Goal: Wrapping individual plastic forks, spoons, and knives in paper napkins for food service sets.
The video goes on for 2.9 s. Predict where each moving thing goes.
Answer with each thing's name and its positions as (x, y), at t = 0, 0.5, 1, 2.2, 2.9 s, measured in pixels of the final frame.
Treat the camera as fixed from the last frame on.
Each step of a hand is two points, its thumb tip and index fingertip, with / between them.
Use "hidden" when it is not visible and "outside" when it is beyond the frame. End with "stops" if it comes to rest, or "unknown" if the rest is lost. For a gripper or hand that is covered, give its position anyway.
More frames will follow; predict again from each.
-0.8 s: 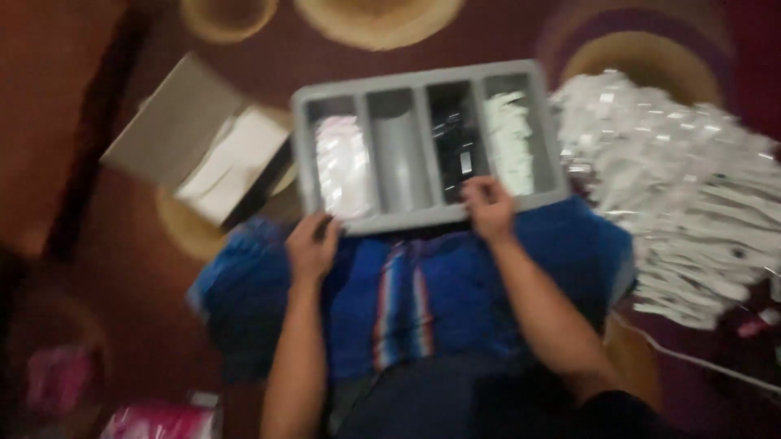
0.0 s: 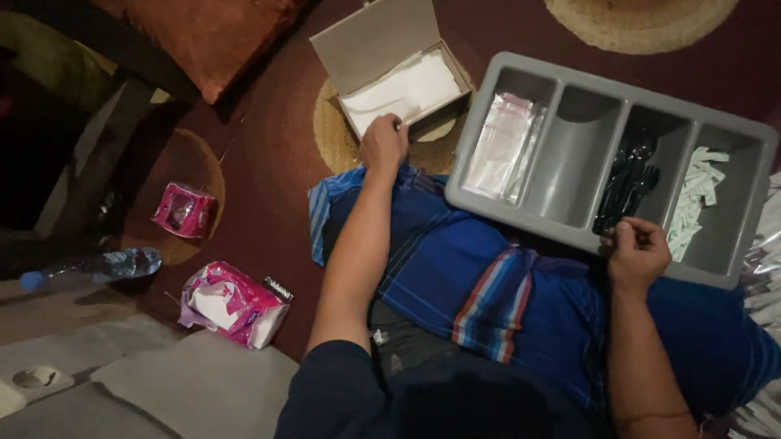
white paper napkin: (400, 95) (408, 87) (411, 82) (402, 88) (416, 88)
left hand: (403, 127)/(398, 124) (412, 119)/(404, 116) (410, 112)/(404, 116) (356, 98)/(360, 104) (363, 89)/(361, 88)

